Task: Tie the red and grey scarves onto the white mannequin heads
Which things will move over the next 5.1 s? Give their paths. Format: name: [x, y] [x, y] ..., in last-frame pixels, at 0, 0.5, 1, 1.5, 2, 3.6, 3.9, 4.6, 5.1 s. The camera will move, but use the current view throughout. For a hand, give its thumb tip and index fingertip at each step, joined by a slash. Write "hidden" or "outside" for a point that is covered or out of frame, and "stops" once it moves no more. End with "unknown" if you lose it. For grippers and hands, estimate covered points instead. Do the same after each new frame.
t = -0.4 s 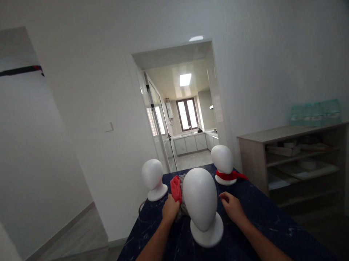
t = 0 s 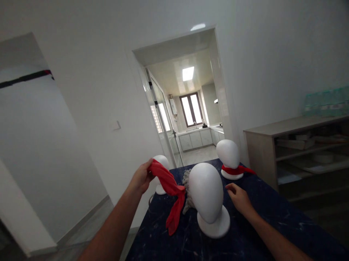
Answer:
red scarf: [172, 190] [161, 196] [195, 189] [217, 185] [220, 186] [239, 207] [233, 221] [211, 233] [212, 235]
left hand: [153, 160]/[156, 163] [141, 150]/[145, 143] [168, 165]/[163, 131] [183, 175]/[173, 157] [188, 178]/[188, 186] [191, 179]/[190, 182] [194, 206]/[195, 214] [213, 231]/[216, 224] [215, 230]/[216, 225]
right hand: [228, 190]/[225, 189] [240, 174]/[239, 171] [185, 220]/[186, 208] [226, 198]/[217, 186] [233, 192]/[221, 183] [220, 186]/[225, 187] [222, 202]/[224, 206] [222, 210]/[224, 207] [217, 228]/[211, 234]

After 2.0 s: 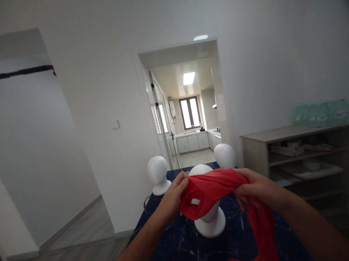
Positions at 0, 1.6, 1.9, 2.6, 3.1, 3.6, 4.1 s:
red scarf: [219, 185] [234, 208] [229, 221] [208, 233] stops
left hand: [189, 178]/[189, 185] [189, 180]/[188, 183] [192, 206]/[192, 214] [210, 231]/[212, 224] [211, 229]/[212, 224] [215, 234]/[217, 229] [207, 231]/[209, 227]
right hand: [231, 190]/[220, 183] [217, 188]/[222, 189] [218, 204]/[220, 207] [218, 211]/[220, 208] [213, 227]/[208, 233] [211, 228]/[205, 223] [215, 231]/[207, 223]

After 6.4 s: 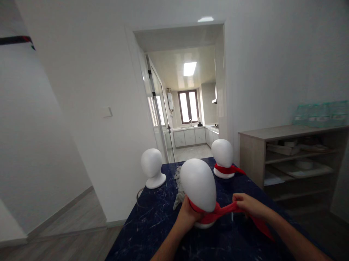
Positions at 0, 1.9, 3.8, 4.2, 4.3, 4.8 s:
white mannequin head: [198, 189] [201, 190] [239, 173] stops
red scarf: [216, 212] [202, 214] [237, 191] [247, 194] stops
left hand: [208, 215]/[194, 189] [204, 228]/[195, 195] [202, 214]/[200, 202] [202, 213]/[201, 204] [199, 210]/[200, 204] [158, 185]/[148, 183]
right hand: [237, 206]/[236, 208] [203, 213]/[203, 196] [238, 188]/[239, 181] [252, 204]/[259, 213] [238, 209]/[244, 217] [208, 202]/[207, 202]

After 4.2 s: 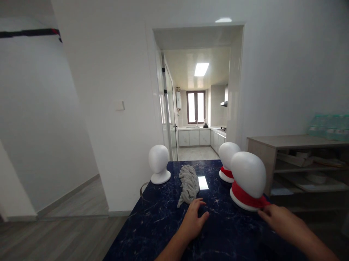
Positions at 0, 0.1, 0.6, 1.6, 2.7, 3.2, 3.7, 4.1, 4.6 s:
white mannequin head: [159, 163] [159, 163] [159, 163] [174, 166] [202, 199] stops
grey scarf: [189, 184] [189, 184] [189, 184] [189, 184] [189, 184] [180, 193] [170, 203] [169, 205] [172, 211]
left hand: [207, 214]/[207, 205] [205, 211]/[205, 205] [164, 181]/[153, 178] [179, 183]/[172, 176] [188, 212]/[188, 196] unknown
right hand: [260, 212]/[266, 222] [245, 215]/[250, 223] [213, 204]/[211, 204] [210, 193]/[208, 190] [215, 218]/[206, 202] [224, 204]/[218, 202] stops

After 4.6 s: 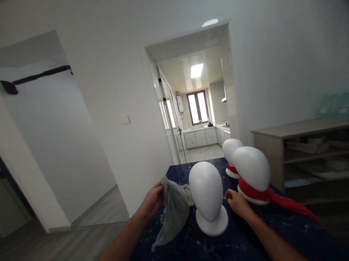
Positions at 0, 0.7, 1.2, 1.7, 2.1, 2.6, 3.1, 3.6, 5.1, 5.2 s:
white mannequin head: [252, 173] [252, 173] [252, 173] [252, 173] [252, 173] [252, 173] [253, 170] [267, 181] [254, 174] [252, 175]
grey scarf: [175, 207] [184, 223] [185, 221] [184, 215] [184, 213] [180, 222] [174, 221] [179, 217] [175, 230] [175, 230]
left hand: [168, 185]/[170, 183] [182, 210]/[181, 212] [170, 255]/[188, 243] [175, 253]/[195, 232] [186, 245]/[195, 243] [183, 207]/[186, 202] [170, 193]/[178, 184] [174, 196]/[181, 186] [171, 213]/[179, 202] [171, 212]/[179, 202]
right hand: [231, 200]/[226, 199] [231, 200]/[226, 199] [230, 201]/[226, 200] [230, 201]/[226, 200] [231, 201]/[226, 200] [231, 200]/[226, 199] [240, 186]/[236, 182] [276, 189]/[287, 169] [246, 162]/[251, 148] [243, 163]/[248, 148]

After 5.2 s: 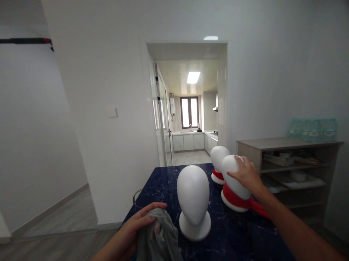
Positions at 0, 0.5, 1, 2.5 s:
grey scarf: [159, 236] [159, 243] [166, 239] [167, 228]
left hand: [157, 217]/[165, 206] [159, 209]/[168, 198] [166, 219]/[179, 183] [179, 158]/[187, 160]
right hand: [229, 169]/[234, 157] [225, 172]/[229, 159] [177, 211]/[172, 195] outside/[170, 245]

